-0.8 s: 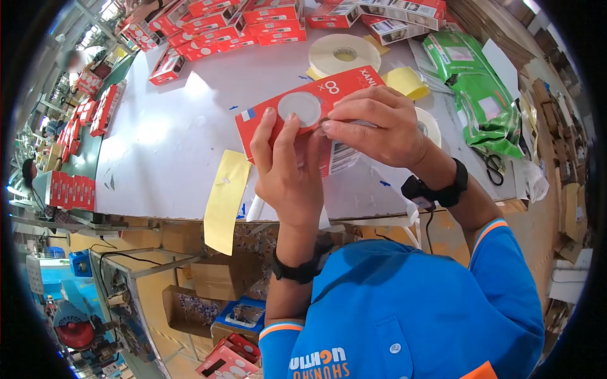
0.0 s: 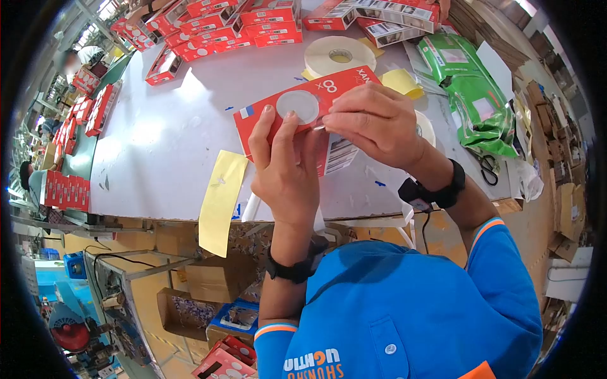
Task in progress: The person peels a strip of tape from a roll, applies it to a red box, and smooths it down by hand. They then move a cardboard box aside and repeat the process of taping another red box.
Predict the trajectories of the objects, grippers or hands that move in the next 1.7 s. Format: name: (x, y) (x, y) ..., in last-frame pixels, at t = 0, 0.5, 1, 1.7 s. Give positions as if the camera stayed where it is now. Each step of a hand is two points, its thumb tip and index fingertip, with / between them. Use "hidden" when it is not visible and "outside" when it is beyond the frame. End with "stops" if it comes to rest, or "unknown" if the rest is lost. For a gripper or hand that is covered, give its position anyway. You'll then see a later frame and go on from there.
red Xanlite product box: (309, 116) (310, 114) (312, 111) (409, 22)
left hand: (314, 129)/(293, 115) (308, 133)/(293, 116) (302, 135)/(287, 114) (241, 140)/(233, 129)
right hand: (340, 132)/(333, 122) (339, 136)/(331, 129) (354, 136)/(353, 73) (457, 23)/(465, 17)

